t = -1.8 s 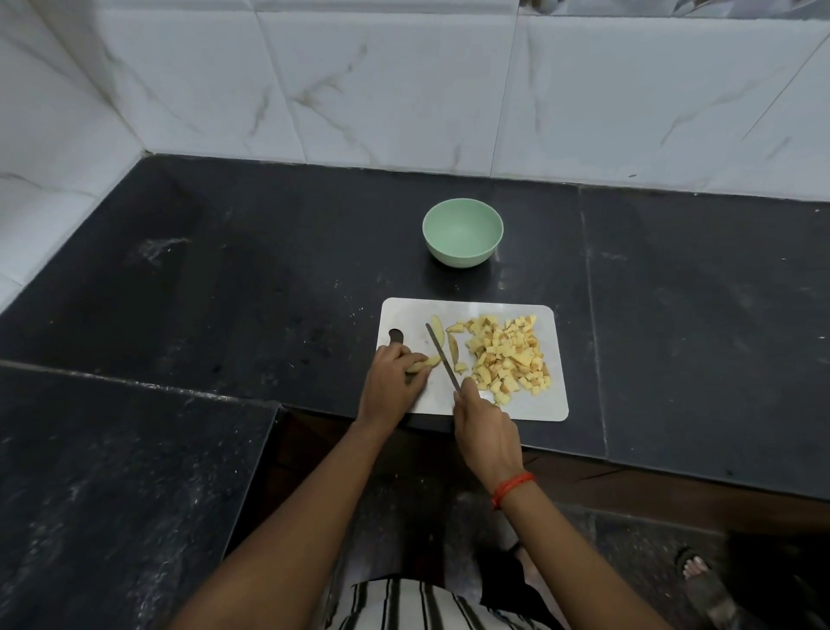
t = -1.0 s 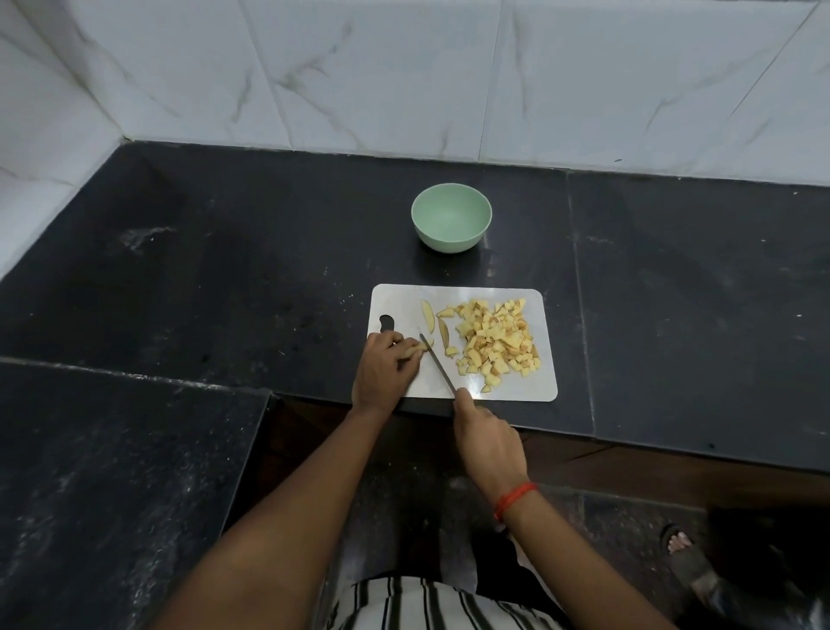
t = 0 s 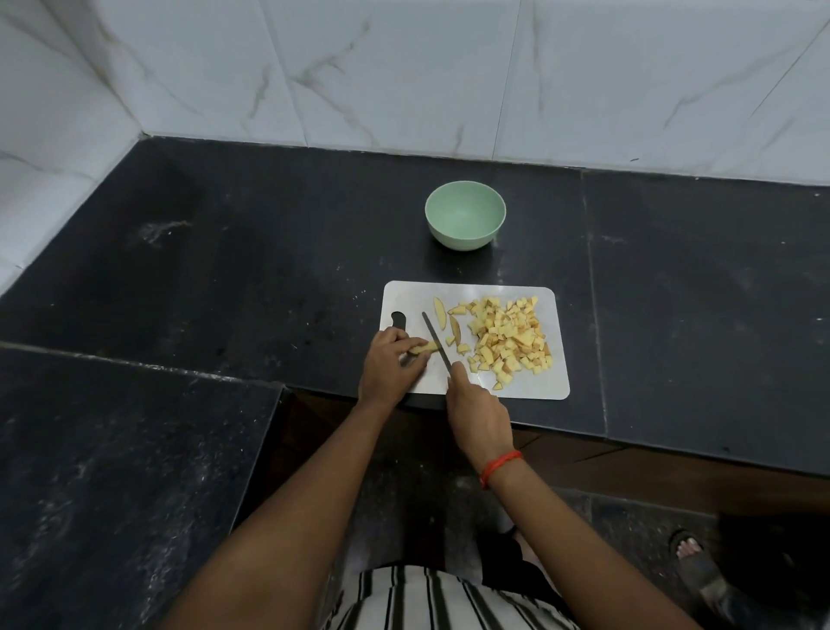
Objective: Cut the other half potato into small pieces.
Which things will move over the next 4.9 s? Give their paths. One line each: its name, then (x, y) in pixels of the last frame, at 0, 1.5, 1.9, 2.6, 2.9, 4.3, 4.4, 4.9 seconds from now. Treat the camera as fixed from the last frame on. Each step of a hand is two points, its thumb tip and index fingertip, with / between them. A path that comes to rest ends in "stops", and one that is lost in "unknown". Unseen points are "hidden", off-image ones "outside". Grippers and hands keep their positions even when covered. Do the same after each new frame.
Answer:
black-handled kitchen knife: (446, 359) (454, 361) (437, 348) (444, 356) (436, 349) (444, 372) (450, 382) (442, 378)
potato strip: (423, 348) (427, 344) (433, 345) (435, 343) (438, 342) stops
left hand: (427, 353)/(423, 341) (423, 353)/(419, 342) (424, 352)/(421, 341) (421, 353)/(419, 345) (422, 351)/(421, 343) (422, 348)/(421, 343) (423, 347)/(420, 343) (401, 344)/(411, 329)
right hand: (456, 387)/(455, 372) (462, 393)/(468, 398) (444, 372)/(449, 361) (454, 385)/(460, 390) (442, 372)/(448, 362) (453, 404)/(454, 390) (458, 415)/(461, 404) (449, 407)/(456, 412)

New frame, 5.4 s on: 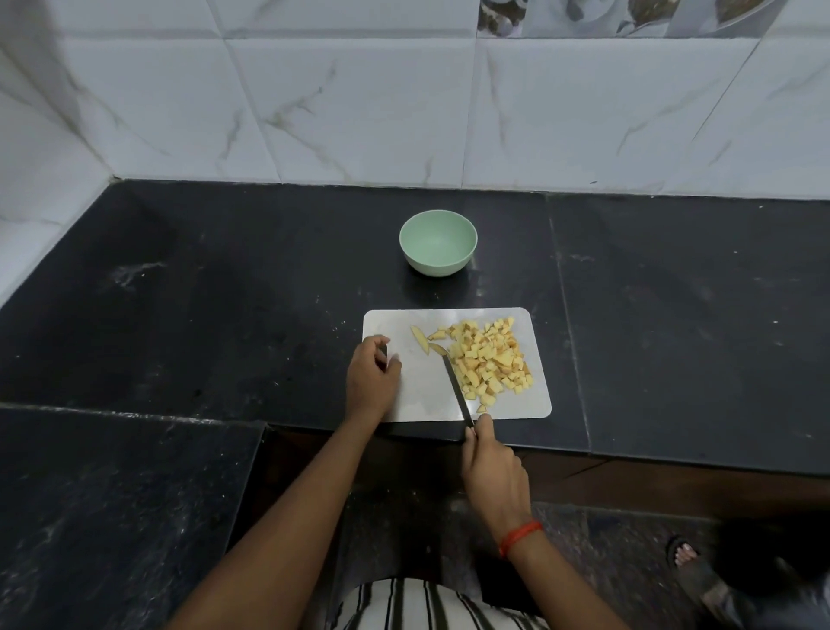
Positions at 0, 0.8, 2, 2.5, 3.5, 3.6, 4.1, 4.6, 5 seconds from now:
black-handled kitchen knife: (463, 407) (433, 357) (424, 361) (425, 366) (424, 369) (431, 385) (420, 367) (441, 407) (417, 374)
potato strip: (420, 339) (412, 359) (406, 365) (411, 362) (414, 363) stops
left hand: (394, 357)/(392, 345) (410, 363)/(404, 362) (407, 372)/(405, 364) (410, 367)/(406, 361) (409, 372)/(406, 364) stops
right hand: (469, 431)/(476, 427) (446, 380)/(452, 383) (438, 384)/(444, 390) (434, 384)/(438, 383) (433, 389)/(437, 386) (442, 408)/(445, 405) (428, 384)/(434, 383) (451, 430)/(456, 436) (427, 395)/(432, 392)

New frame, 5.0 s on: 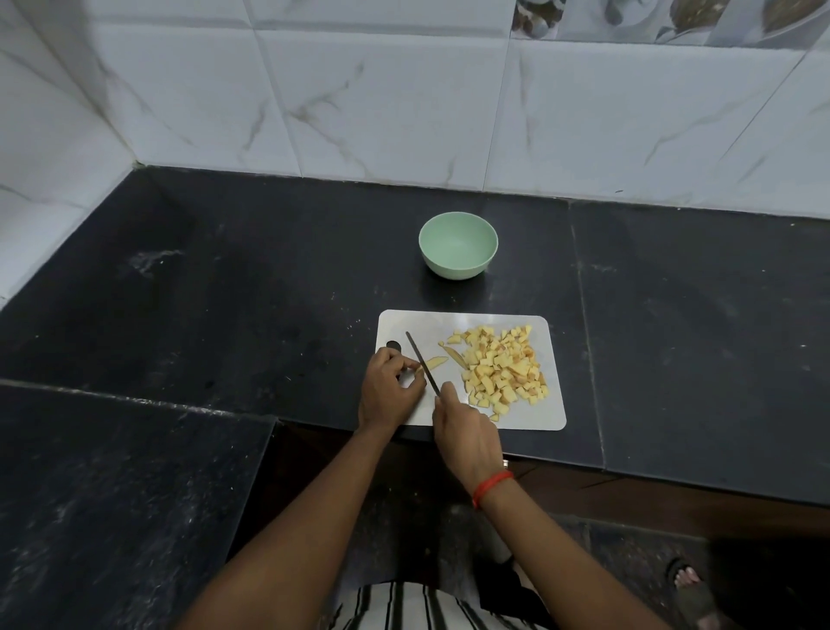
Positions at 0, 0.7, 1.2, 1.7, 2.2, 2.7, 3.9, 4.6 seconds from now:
black-handled kitchen knife: (431, 378) (437, 390) (443, 390) (435, 382) (435, 385) (478, 378) (493, 375) (493, 375)
left hand: (417, 374)/(415, 370) (418, 375)/(414, 376) (421, 380)/(416, 374) (418, 379)/(416, 375) (417, 377)/(413, 379) (432, 374)/(426, 346) (452, 358)/(456, 351) (453, 368)/(443, 362)
right hand: (439, 400)/(444, 397) (446, 414)/(448, 407) (454, 417)/(460, 424) (443, 403)/(451, 406) (444, 407)/(450, 407) (485, 402)/(491, 412) (496, 392)/(499, 405) (496, 392)/(498, 403)

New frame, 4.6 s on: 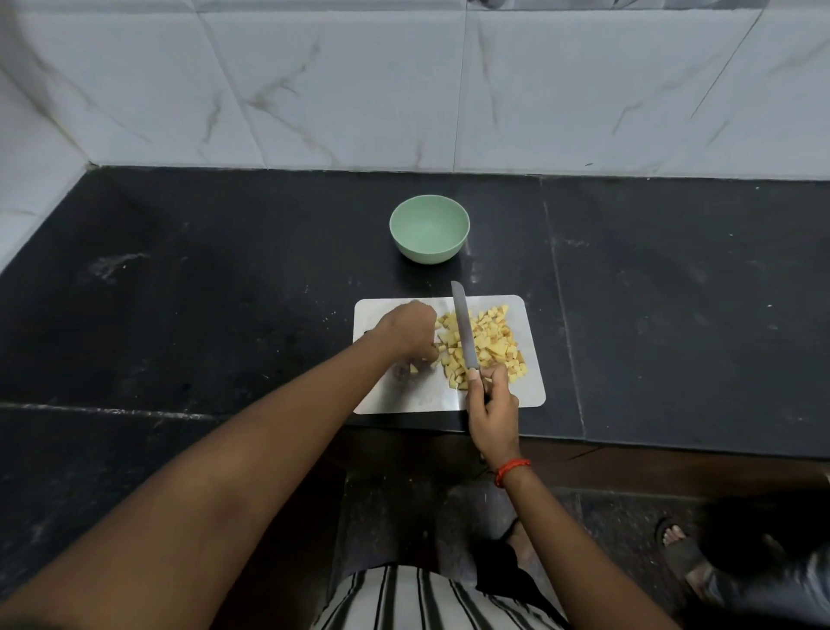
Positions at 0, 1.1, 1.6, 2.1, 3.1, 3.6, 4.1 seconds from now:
black-handled kitchen knife: (471, 357) (432, 394) (438, 379) (441, 366) (443, 395) (419, 360) (438, 401)
potato strip with brown skin: hidden (396, 338) (397, 326) (410, 362) (406, 361) (407, 361) (413, 357)
left hand: (432, 353)/(421, 347) (387, 340)/(388, 346) (396, 330)/(393, 332) (414, 359)/(405, 361) (408, 362)/(401, 350) (407, 362)/(401, 362) (406, 361)/(401, 363)
right hand: (474, 374)/(477, 384) (439, 419)/(445, 427) (444, 400)/(452, 397) (446, 383)/(454, 381) (451, 424)/(460, 431) (428, 381)/(435, 381) (448, 432)/(455, 436)

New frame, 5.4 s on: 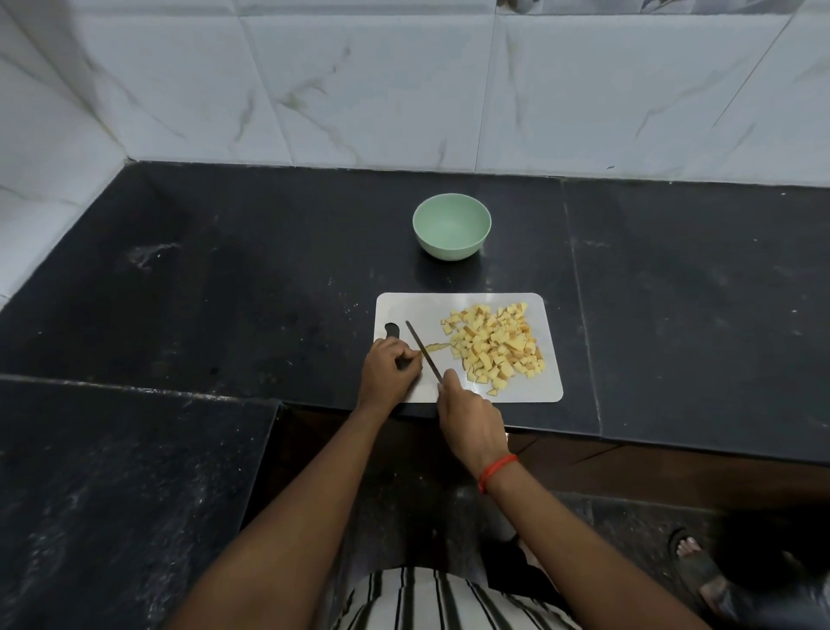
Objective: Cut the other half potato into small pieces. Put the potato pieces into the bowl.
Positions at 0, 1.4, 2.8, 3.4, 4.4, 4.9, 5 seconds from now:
black-handled kitchen knife: (432, 365) (561, 328) (562, 340) stops
handful of diced potato: hidden (492, 336) (489, 333) (484, 332) (462, 238) (454, 230) (447, 264)
left hand: (418, 359)/(414, 366) (434, 340)/(433, 323) (490, 301)/(493, 302) (477, 293)/(493, 294) (448, 186)/(472, 199) (432, 166)/(459, 183) (431, 168)/(457, 182)
right hand: (442, 388)/(448, 385) (565, 340)/(578, 342) (504, 304)/(490, 302) (513, 296)/(489, 294) (481, 199)/(461, 201) (467, 180)/(450, 182) (466, 178)/(452, 176)

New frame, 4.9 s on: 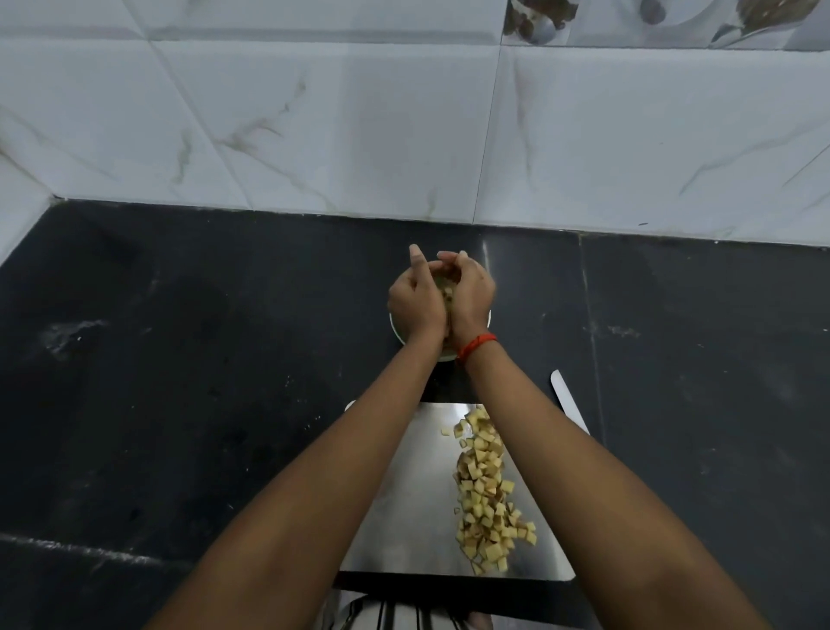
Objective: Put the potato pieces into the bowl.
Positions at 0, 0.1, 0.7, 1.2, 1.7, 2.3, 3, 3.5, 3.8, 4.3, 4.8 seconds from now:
light green bowl: (440, 312) (440, 312) (438, 315) (447, 348) stops
handful of diced potato: (446, 296) (446, 352) stops
handful of diced potato: (485, 487) (485, 487) (485, 487) (485, 487) (483, 482) (494, 482) (495, 457) (480, 395) (457, 340) (460, 362) (460, 362)
left hand: (412, 250)/(449, 269) (412, 251)/(446, 268) (398, 301)/(395, 285) (395, 322)/(394, 319) (433, 458)/(440, 445) (486, 442)/(484, 431) (447, 412)/(489, 417) (427, 350)/(471, 356) (409, 295)/(442, 304) (416, 280)/(443, 299) (457, 297)/(455, 297)
right hand: (459, 262)/(437, 264) (459, 260)/(439, 258) (485, 292)/(470, 301) (499, 324)/(493, 329) (492, 427)/(478, 421) (509, 439)/(495, 440) (539, 414)/(512, 429) (525, 358)/(501, 368) (508, 296)/(478, 311) (498, 274)/(468, 295) (517, 283)/(501, 306)

